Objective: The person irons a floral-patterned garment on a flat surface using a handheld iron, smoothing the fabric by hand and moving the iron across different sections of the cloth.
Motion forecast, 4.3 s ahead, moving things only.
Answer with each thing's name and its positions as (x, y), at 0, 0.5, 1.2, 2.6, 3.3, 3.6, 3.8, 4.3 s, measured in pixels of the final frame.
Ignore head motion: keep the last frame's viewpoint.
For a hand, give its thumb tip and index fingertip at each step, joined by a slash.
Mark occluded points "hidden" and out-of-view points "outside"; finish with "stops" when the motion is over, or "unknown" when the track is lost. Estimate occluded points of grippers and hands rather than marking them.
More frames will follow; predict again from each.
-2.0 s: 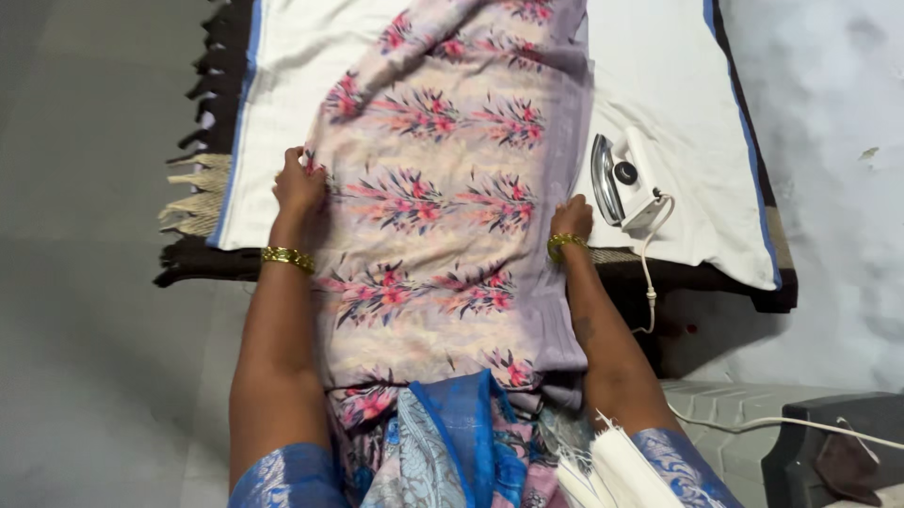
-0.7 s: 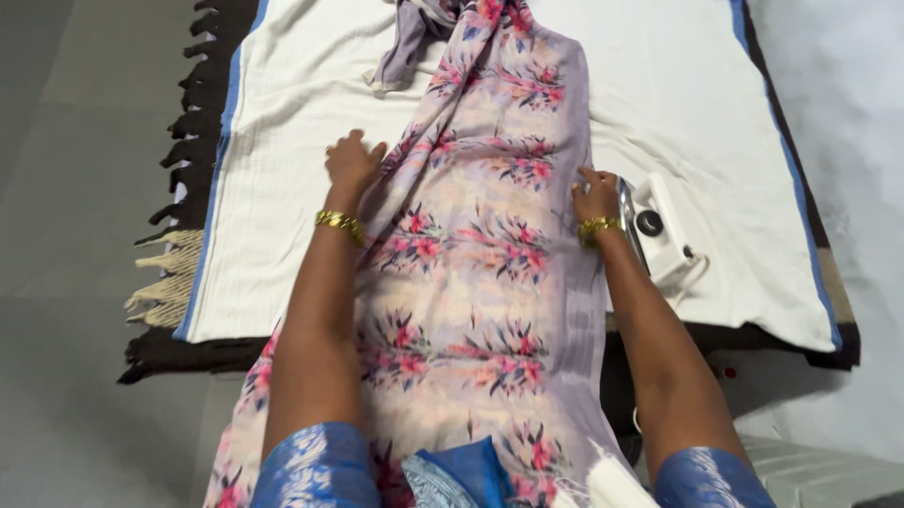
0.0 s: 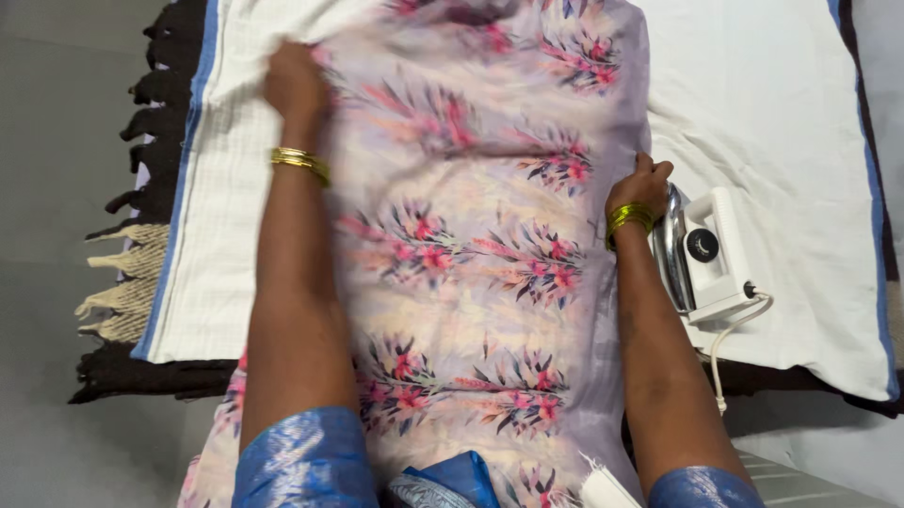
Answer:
pink and lilac floral garment: (473, 254) (457, 253) (458, 253) (448, 259) stops
white electric iron: (706, 251) (706, 251) (706, 251) (621, 230) (623, 223) (618, 100) (608, 113) (480, 178)
left hand: (296, 42)/(311, 63) (351, 202)/(330, 162) (324, 192)/(277, 168) (301, 187)/(280, 182) (302, 196)/(286, 174) (298, 199)/(293, 179) (298, 195)/(292, 179) (293, 200)/(287, 185)
right hand: (635, 175)/(640, 156) (690, 135)/(699, 114) (666, 181)/(671, 179) (621, 244)/(629, 206) (609, 235)/(604, 196) (592, 94)/(597, 51) (580, 105)/(584, 59) (434, 204)/(414, 162)

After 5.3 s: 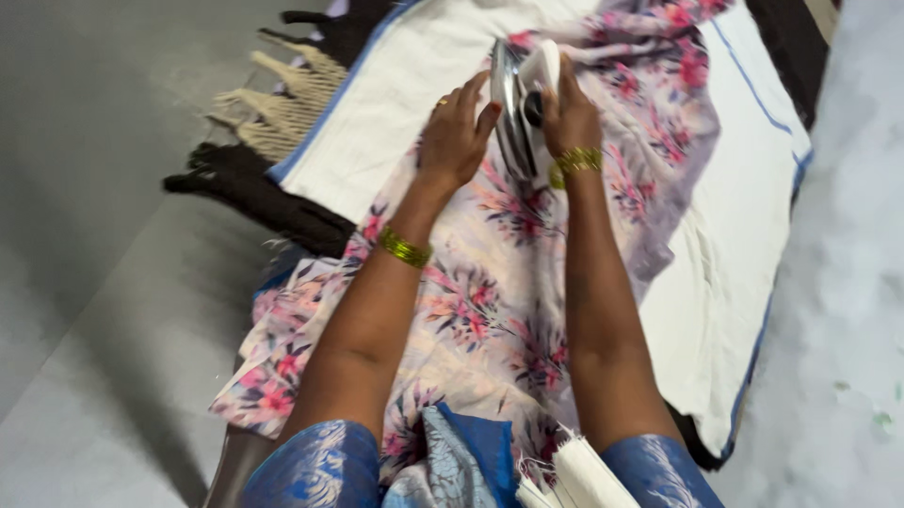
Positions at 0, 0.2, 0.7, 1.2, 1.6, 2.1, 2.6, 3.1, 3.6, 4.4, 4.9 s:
white electric iron: (527, 110) (527, 116) (663, 286) (617, 307) (656, 245) (524, 286) (581, 156) (441, 235) (508, 96) (631, 310) (663, 276)
left hand: (495, 108)/(482, 79) (487, 130)/(473, 88) (485, 142)/(480, 100) (478, 172)/(465, 126) (487, 169)/(472, 128) (489, 154)/(471, 129) (477, 132)/(464, 115) (359, 88)/(379, 55) (476, 148)/(456, 114) (471, 164)/(463, 121) (475, 167)/(466, 127)
right hand: (536, 92)/(553, 51) (549, 103)/(571, 64) (683, 273)/(711, 257) (632, 302)/(646, 272) (676, 231)/(697, 210) (550, 293)/(555, 259) (598, 135)/(619, 101) (456, 237)/(454, 194) (527, 67)/(554, 28) (652, 294)/(663, 294) (685, 258)/(703, 270)

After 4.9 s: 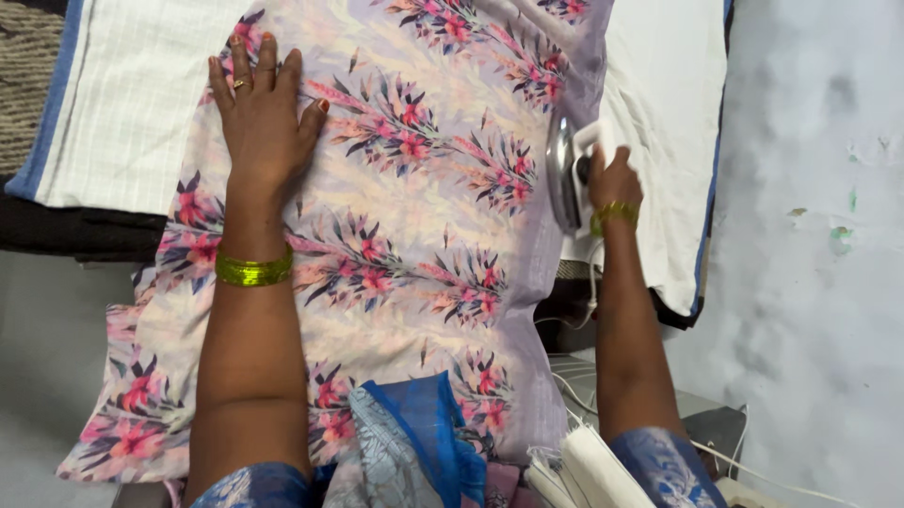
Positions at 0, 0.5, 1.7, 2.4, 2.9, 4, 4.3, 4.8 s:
white electric iron: (579, 174) (572, 168) (573, 157) (511, 95) (432, 133) (454, 42) (573, 113) (537, 231)
left hand: (321, 103)/(293, 52) (319, 103)/(290, 52) (325, 103)/(298, 56) (321, 98)/(292, 50) (301, 69)/(273, 35) (307, 86)/(274, 44) (307, 85)/(273, 39) (307, 82)/(258, 23)
right hand: (596, 149)/(618, 157) (589, 140)/(611, 141) (586, 125)/(604, 140) (520, 55)/(548, 64) (434, 113)/(468, 92) outside/(490, 12) (587, 74)/(603, 98) (549, 211)/(573, 214)

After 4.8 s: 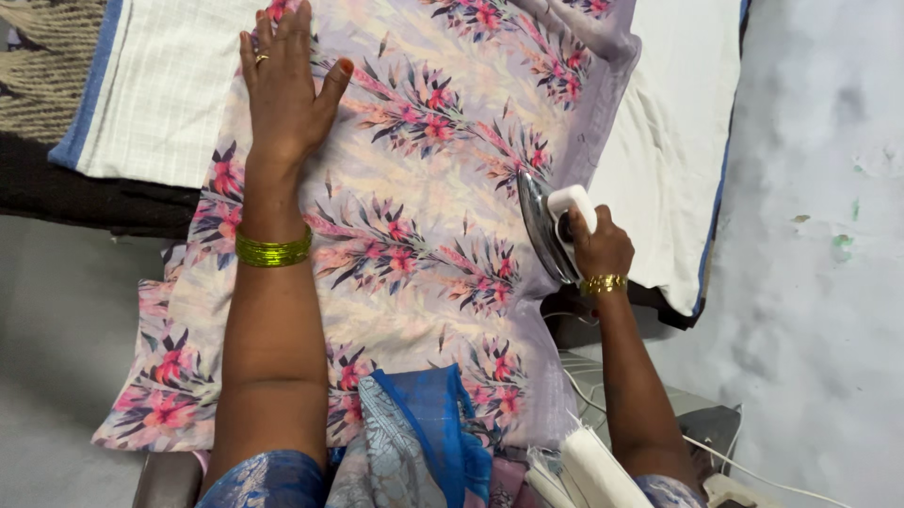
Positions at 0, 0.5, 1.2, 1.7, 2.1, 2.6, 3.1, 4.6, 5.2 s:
white electric iron: (558, 230) (612, 143) (531, 244) (582, 125) (549, 152) (497, 158) (497, 93) (431, 181) (437, 21)
left hand: (345, 69)/(302, 8) (351, 71)/outside (319, 71)/outside (321, 67)/(341, 79) (294, 53)/(311, 56) (284, 44)/(297, 57) (271, 38)/(283, 46) (252, 22)/outside (227, 35)/(234, 45)
right hand: (572, 211)/(595, 216) (631, 107)/(643, 134) (547, 223)/(568, 228) (597, 87)/(616, 114) (565, 125)/(586, 141) (508, 131)/(544, 126) (501, 58)/(537, 63) (436, 162)/(472, 160) outside

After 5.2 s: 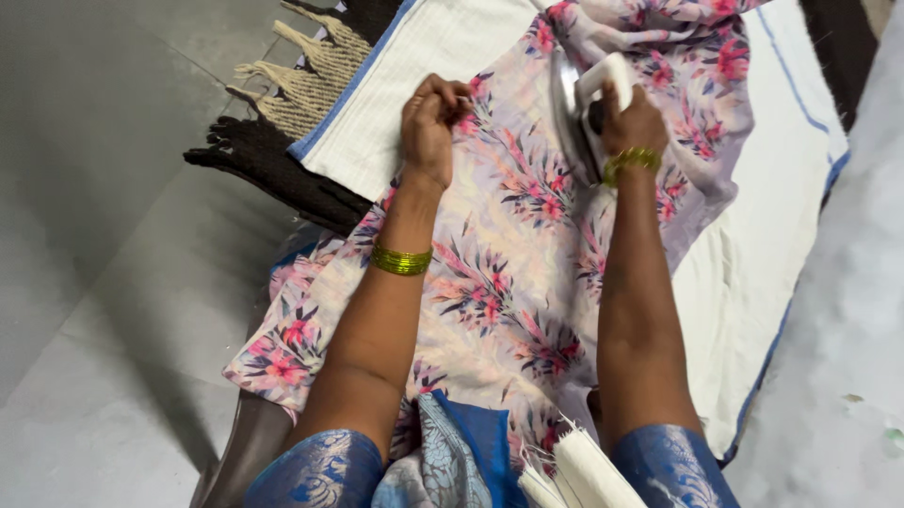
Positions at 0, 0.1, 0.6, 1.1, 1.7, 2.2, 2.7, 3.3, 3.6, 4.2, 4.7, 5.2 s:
white electric iron: (589, 117) (561, 141) (492, 165) (556, 88) (650, 263) (731, 243) (686, 258) (682, 195) (595, 237) (600, 153) (563, 98) (636, 178)
left hand: (442, 96)/(448, 104) (418, 89)/(431, 92) (416, 84)/(430, 75) (488, 136)/(482, 104) (487, 149)/(485, 100) (498, 152)/(498, 103) (497, 150)/(495, 102) (491, 154)/(489, 105) (489, 152)/(486, 102) (485, 151)/(486, 105) (501, 131)/(475, 81) (486, 145)/(473, 98)
right hand: (605, 79)/(629, 95) (581, 108)/(603, 117) (508, 148)/(540, 144) (576, 44)/(600, 57) (648, 248)/(669, 255) (732, 229)/(737, 252) (671, 249)/(678, 258) (685, 171)/(680, 188) (588, 226)/(600, 226) (602, 131)/(610, 135) (568, 72)/(582, 82) (643, 150)/(650, 162)

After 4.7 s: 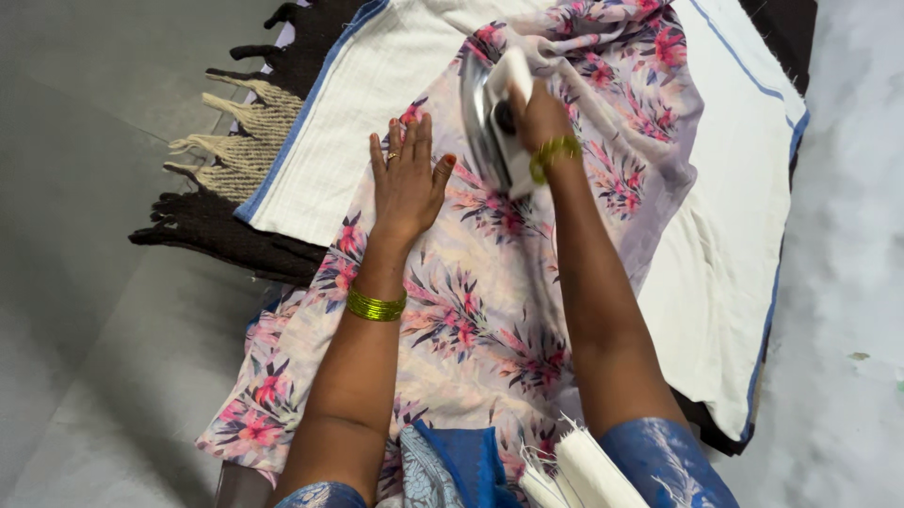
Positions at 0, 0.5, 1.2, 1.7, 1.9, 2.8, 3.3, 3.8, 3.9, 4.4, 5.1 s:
pink and lilac floral garment: (494, 240) (494, 240) (494, 240) (494, 240) (494, 240) (494, 240) (494, 240) (494, 240) (494, 240) (515, 222) (518, 248)
white electric iron: (497, 123) (591, 179) (658, 279) (695, 282) (711, 312) (777, 402) outside outside outside outside (781, 381)
left hand: (453, 156)/(421, 113) (444, 171)/(423, 128) (446, 174)/(430, 125) (421, 203)/(404, 159) (409, 195)/(391, 150) (384, 184)/(377, 129) (286, 258)/(276, 202) (282, 226)/(257, 185) (284, 232)/(258, 195) (252, 314)/(212, 295) (489, 402)/(497, 376)
right hand: (511, 86)/(528, 91) (601, 143)/(612, 152) (652, 254)/(656, 271) (650, 240)/(656, 257) (624, 247)/(630, 262) (595, 275)/(616, 266) (581, 375)/(590, 367) (587, 354)/(593, 347) (586, 356)/(591, 349) (545, 432)/(546, 417) (608, 282)/(633, 259)

